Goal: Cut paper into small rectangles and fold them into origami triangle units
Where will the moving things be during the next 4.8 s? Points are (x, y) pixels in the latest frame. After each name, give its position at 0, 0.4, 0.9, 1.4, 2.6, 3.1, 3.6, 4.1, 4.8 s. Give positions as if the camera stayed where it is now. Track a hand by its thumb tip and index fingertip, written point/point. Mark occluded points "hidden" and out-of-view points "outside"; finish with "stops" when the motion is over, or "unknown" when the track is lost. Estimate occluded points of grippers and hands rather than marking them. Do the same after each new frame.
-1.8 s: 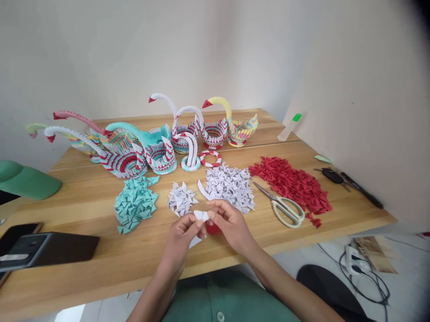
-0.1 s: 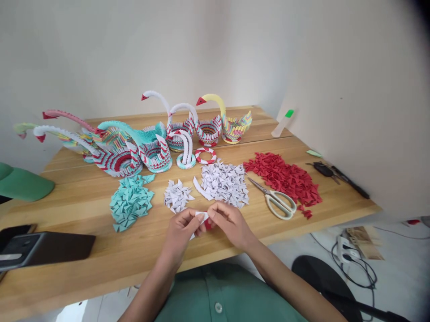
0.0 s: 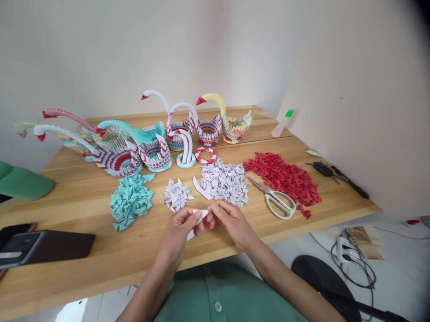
left hand: (202, 211)/(200, 222) (204, 211)/(203, 223) (205, 209)/(203, 219) (201, 210)/(201, 218) (198, 213)/(195, 224) (200, 215)/(197, 225) (200, 218)/(200, 226) (199, 215)/(199, 225) (204, 226)/(204, 233)
right hand: (211, 206)/(209, 218) (209, 211)/(206, 216) (207, 210)/(206, 213) (203, 209)/(205, 214) (208, 214)/(202, 218) (206, 213)/(203, 220) (203, 213)/(202, 215) (205, 211)/(199, 206) (204, 214)/(209, 224)

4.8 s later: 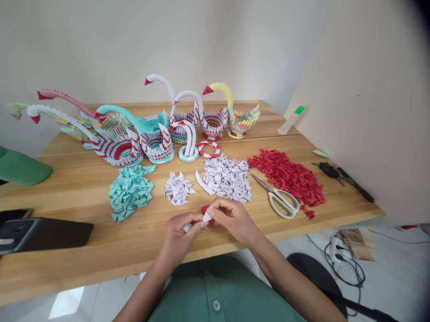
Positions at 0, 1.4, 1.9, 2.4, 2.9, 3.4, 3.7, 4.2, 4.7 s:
small folded white paper piece: (207, 216) (206, 214) (201, 217) (206, 210) (207, 212) (209, 212) (209, 212) (211, 209) (208, 205)
left hand: (207, 221)/(206, 228) (201, 217)/(207, 222) (202, 215)/(199, 223) (202, 213)/(198, 223) (205, 216)/(200, 225) (207, 216)/(202, 224) (208, 216)/(203, 225) (207, 216)/(207, 224) (201, 208)/(200, 220)

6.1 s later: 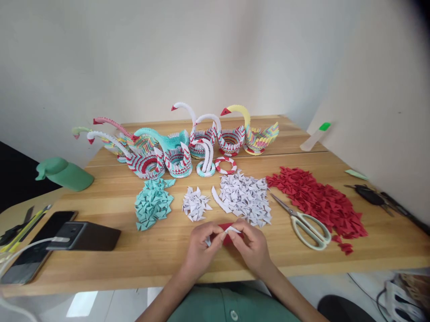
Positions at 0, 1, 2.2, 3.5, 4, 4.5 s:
right hand: (230, 230)/(228, 236) (229, 232)/(233, 244) (231, 231)/(231, 242) (230, 232)/(229, 241) (231, 232)/(230, 242) (230, 232)/(233, 244)

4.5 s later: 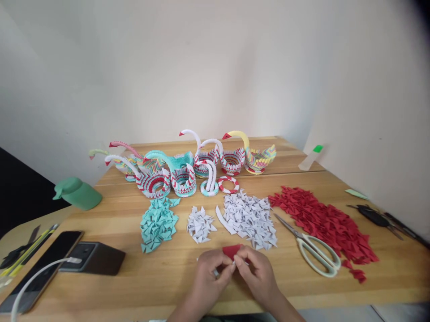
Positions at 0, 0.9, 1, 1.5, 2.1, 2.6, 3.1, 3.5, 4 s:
left hand: (233, 262)/(231, 274) (226, 256)/(226, 271) (227, 255)/(226, 271) (226, 254)/(225, 269) (230, 257)/(228, 271) (228, 256)/(228, 268) (228, 263)/(228, 274) stops

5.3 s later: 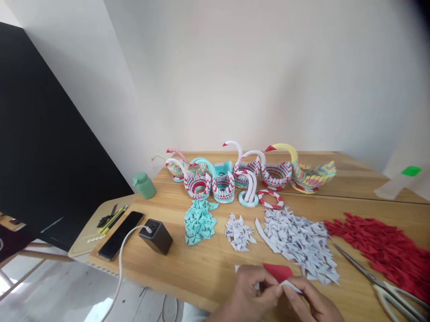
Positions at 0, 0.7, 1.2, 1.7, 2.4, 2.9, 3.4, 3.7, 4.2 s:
small folded white paper piece: (288, 285) (291, 307) (280, 285) (269, 275) (271, 266) (271, 269) (275, 269) (276, 269) (278, 273)
left hand: (279, 290)/(278, 303) (287, 312)/outside (273, 288)/(271, 298) (266, 276)/(266, 278) (267, 271)/(261, 255) (267, 265)/(263, 256) (272, 274)/(274, 275) (269, 272)/(273, 275) (271, 272)/(274, 279)

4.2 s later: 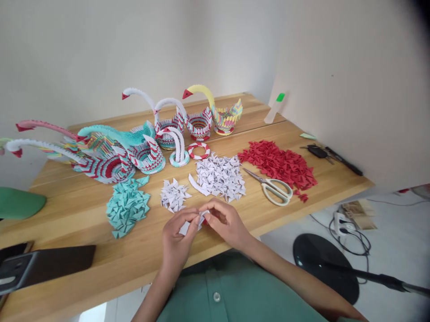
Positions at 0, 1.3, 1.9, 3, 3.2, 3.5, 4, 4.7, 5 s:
small folded white paper piece: (203, 215) (206, 218) (209, 213) (202, 216) (203, 215) (206, 213) (207, 216) (212, 212) (213, 212)
left hand: (198, 217)/(201, 221) (199, 221)/(203, 224) (202, 220)/(208, 212) (201, 218)/(203, 205) (202, 218)/(205, 204) (204, 216)/(208, 204) (204, 215)/(207, 204) (209, 216)/(214, 206) (210, 216)/(215, 206)
right hand: (205, 214)/(199, 213) (206, 220)/(199, 217) (211, 213)/(206, 211) (211, 216)/(203, 221) (210, 214)/(207, 219) (213, 211)/(208, 210) (212, 212)/(208, 213) (216, 211)/(211, 211) (217, 213)/(211, 211)

